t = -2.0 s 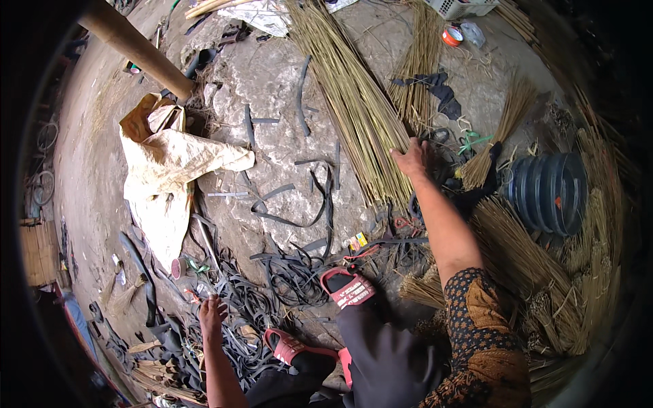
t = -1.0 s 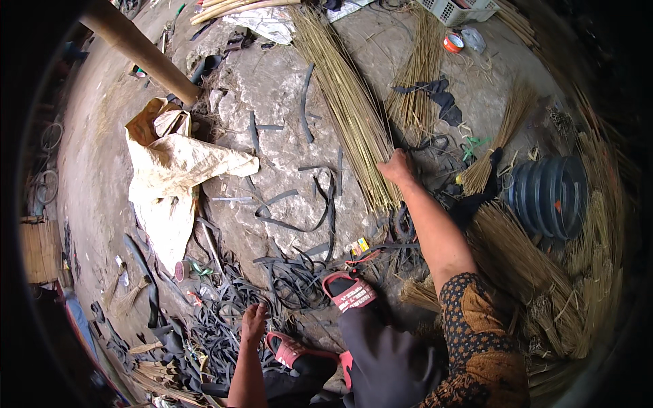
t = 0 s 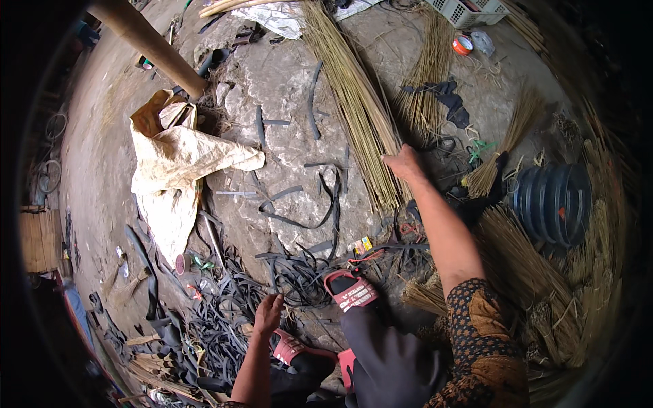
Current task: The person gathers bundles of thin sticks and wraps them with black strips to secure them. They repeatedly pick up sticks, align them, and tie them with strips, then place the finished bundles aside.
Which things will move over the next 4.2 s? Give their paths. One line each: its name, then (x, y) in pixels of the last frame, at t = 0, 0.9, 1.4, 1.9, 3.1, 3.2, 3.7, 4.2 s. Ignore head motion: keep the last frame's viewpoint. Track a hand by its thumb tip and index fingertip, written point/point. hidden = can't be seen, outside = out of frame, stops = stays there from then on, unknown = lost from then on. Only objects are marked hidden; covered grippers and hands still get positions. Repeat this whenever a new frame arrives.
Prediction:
bundle of thin sticks: (367, 102) (370, 94) (377, 87) (357, 139) (232, 135) (217, 136) (161, 187) (413, 157)
left hand: (281, 296)/(282, 299) (294, 291)/(295, 291) (303, 285)/(306, 288) (323, 225)/(334, 230) (309, 221)/(307, 225) (298, 214)/(296, 216) (230, 204)/(222, 199) (365, 282)/(358, 261)
right hand: (384, 158)/(400, 154) (384, 148)/(402, 146) (388, 155)/(390, 158) (352, 228)/(355, 232) (306, 146)/(298, 148) (310, 201)/(298, 195) (364, 283)/(372, 280) (341, 239)/(313, 188)

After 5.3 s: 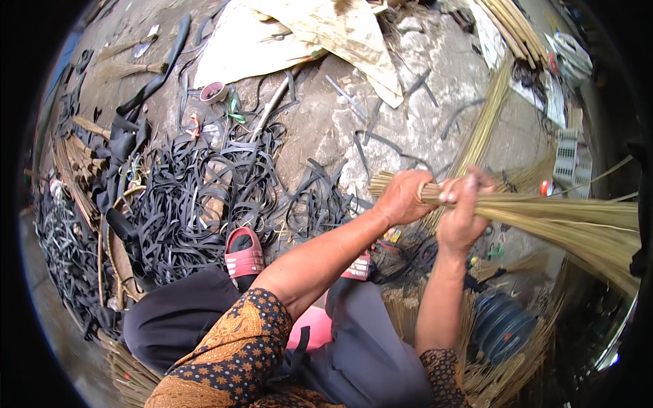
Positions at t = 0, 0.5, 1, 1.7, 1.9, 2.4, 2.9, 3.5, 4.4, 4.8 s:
bundle of thin sticks: (520, 212) (530, 173) (508, 162) (449, 128) (442, 125) (418, 106) (435, 147) (452, 172) (457, 186) (457, 185)
black rubber strip: hidden hidden hidden hidden hidden (356, 200) (379, 203) (379, 183) (377, 197) (371, 194)
left hand: (436, 199)/(430, 189) (428, 228)/(426, 208) (422, 232)/(417, 208) (448, 180)/(422, 188) (448, 177)/(421, 185) (399, 162)/(377, 156) (358, 174)/(351, 159) (369, 186)/(368, 167) (368, 206)/(358, 196) (367, 205)/(361, 196)
right hand: (466, 176)/(466, 160) (471, 178)/(463, 166) (451, 172)/(442, 171) (386, 199)/(362, 204) (379, 209)/(368, 218) (364, 206)/(372, 208) (383, 213)/(380, 205) (388, 193)/(394, 182) (393, 198)/(392, 196) (387, 200)/(372, 211)

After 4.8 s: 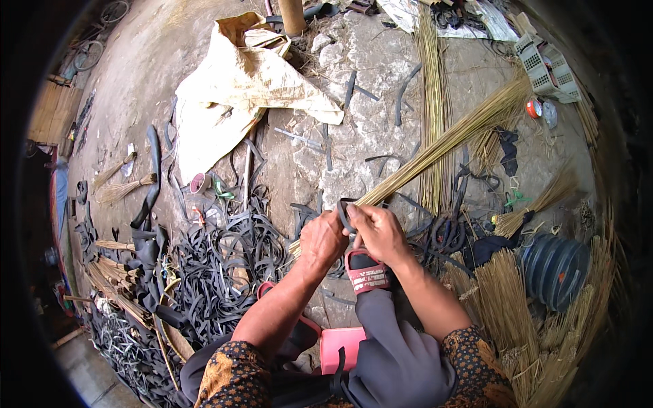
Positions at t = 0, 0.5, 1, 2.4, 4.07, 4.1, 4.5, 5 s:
bundle of thin sticks: (423, 161) (398, 143) (434, 152) (453, 180) (442, 141) (442, 142) (411, 140) (449, 168)
black rubber strip: (344, 211) (344, 218) (353, 226) (360, 251) (355, 212) (356, 211) (352, 203) (360, 235)
left hand: (349, 222)/(342, 216) (339, 212)/(330, 205) (372, 246)/(365, 233) (371, 280)/(365, 278) (361, 235)/(355, 219) (358, 232)/(351, 215) (354, 205)/(333, 202) (371, 235)/(375, 246)
right hand: (350, 211)/(348, 225) (367, 249)/(366, 255) (373, 221)/(369, 213) (365, 233)/(363, 228) (365, 225)/(353, 210) (364, 224)/(354, 208) (373, 227)/(369, 232) (379, 224)/(373, 214)

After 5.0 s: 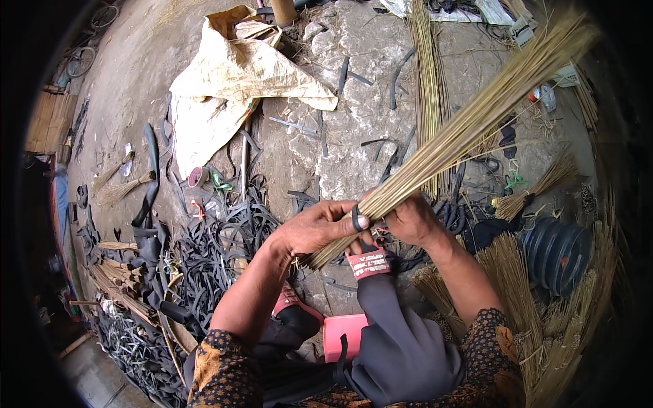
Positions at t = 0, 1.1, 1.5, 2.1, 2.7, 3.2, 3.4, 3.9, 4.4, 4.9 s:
bundle of thin sticks: (444, 148) (382, 85) (364, 78) (370, 78) (403, 79) (370, 79) (293, 69) (215, 100) (206, 111) (250, 69)
black rubber strip: (356, 218) (340, 188) (340, 177) (318, 193) (314, 212) (273, 207) (248, 203) (329, 198) (306, 198) hidden
left hand: (366, 218)/(372, 229) (347, 187)/(345, 191) (345, 177)/(344, 181) (328, 190)/(331, 187) (322, 213)/(331, 206) (286, 210)/(287, 204) (261, 199)/(264, 187) (320, 160)/(318, 171) (285, 141)/(282, 168) (335, 108)/(330, 127)
right hand: (376, 207)/(369, 198) (355, 197)/(361, 191) (354, 193)/(362, 180) (428, 121)/(445, 101) (452, 84)/(467, 64) (485, 123)/(481, 122) (539, 140)/(531, 136) (321, 223)/(336, 206) (325, 227)/(335, 191) (400, 187)/(393, 181)

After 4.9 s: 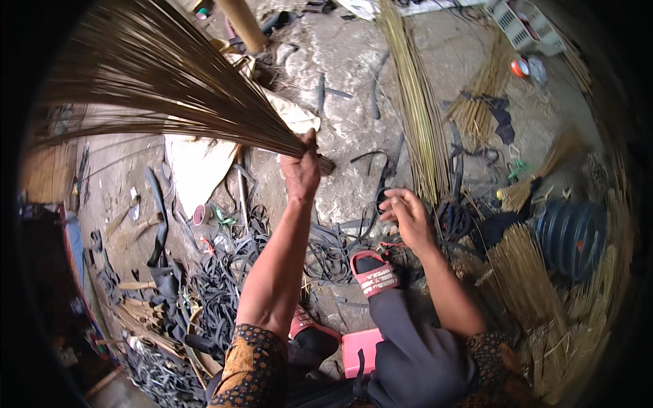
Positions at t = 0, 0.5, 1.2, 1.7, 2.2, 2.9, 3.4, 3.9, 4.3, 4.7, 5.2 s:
bundle of thin sticks: (219, 112) (142, 161) (131, 228) stops
bundle of thin sticks: (418, 107) (418, 107) (411, 96) (405, 91) (420, 97) (415, 101) (405, 99) (305, 106) (287, 93) (217, 140) (280, 89)
left hand: (313, 132)/(312, 152) (205, 165)/(218, 169) (199, 235)/(208, 234) (284, 261)/(284, 264) (301, 259)/(302, 263) (327, 197)/(329, 199) (347, 227)/(351, 231) (364, 160)/(364, 156) (372, 208)/(370, 230) (303, 192)/(329, 205) (338, 158)/(329, 178)
right hand: (394, 200)/(386, 195) (405, 191)/(414, 181) (401, 157)/(432, 141) (402, 153)/(414, 149) (414, 146)/(422, 148) (412, 164)/(420, 168) (405, 144)/(410, 144) (361, 238)/(367, 230) (396, 101)/(346, 89) (406, 158)/(389, 140) (322, 217)/(317, 190)

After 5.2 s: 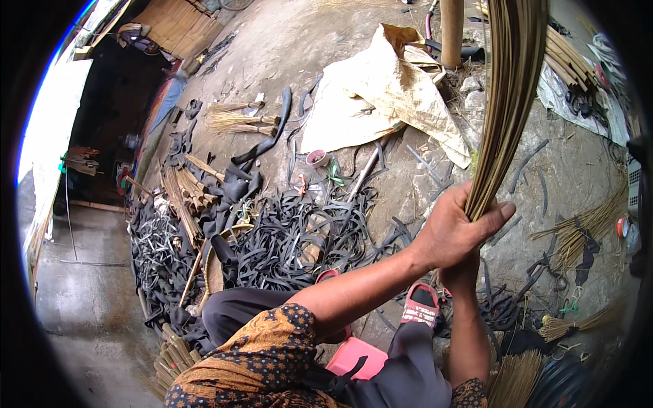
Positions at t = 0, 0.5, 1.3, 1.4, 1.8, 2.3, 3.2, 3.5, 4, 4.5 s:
bundle of thin sticks: (502, 133) (403, 111) (301, 110) (286, 118) (301, 176) (286, 179) (223, 128) (212, 126) (254, 141) (245, 133)
left hand: (509, 208)/(491, 216) (455, 185)/(451, 199) (315, 94)/(326, 91) (301, 107)/(307, 95) (312, 129)/(312, 113) (303, 136)/(303, 120) (244, 132)/(261, 140) (247, 142)/(257, 156) (270, 131)/(277, 151) (265, 128)/(274, 143)
right hand: (440, 237)/(450, 214) (498, 247)/(506, 237) outside outside outside outside outside outside unknown

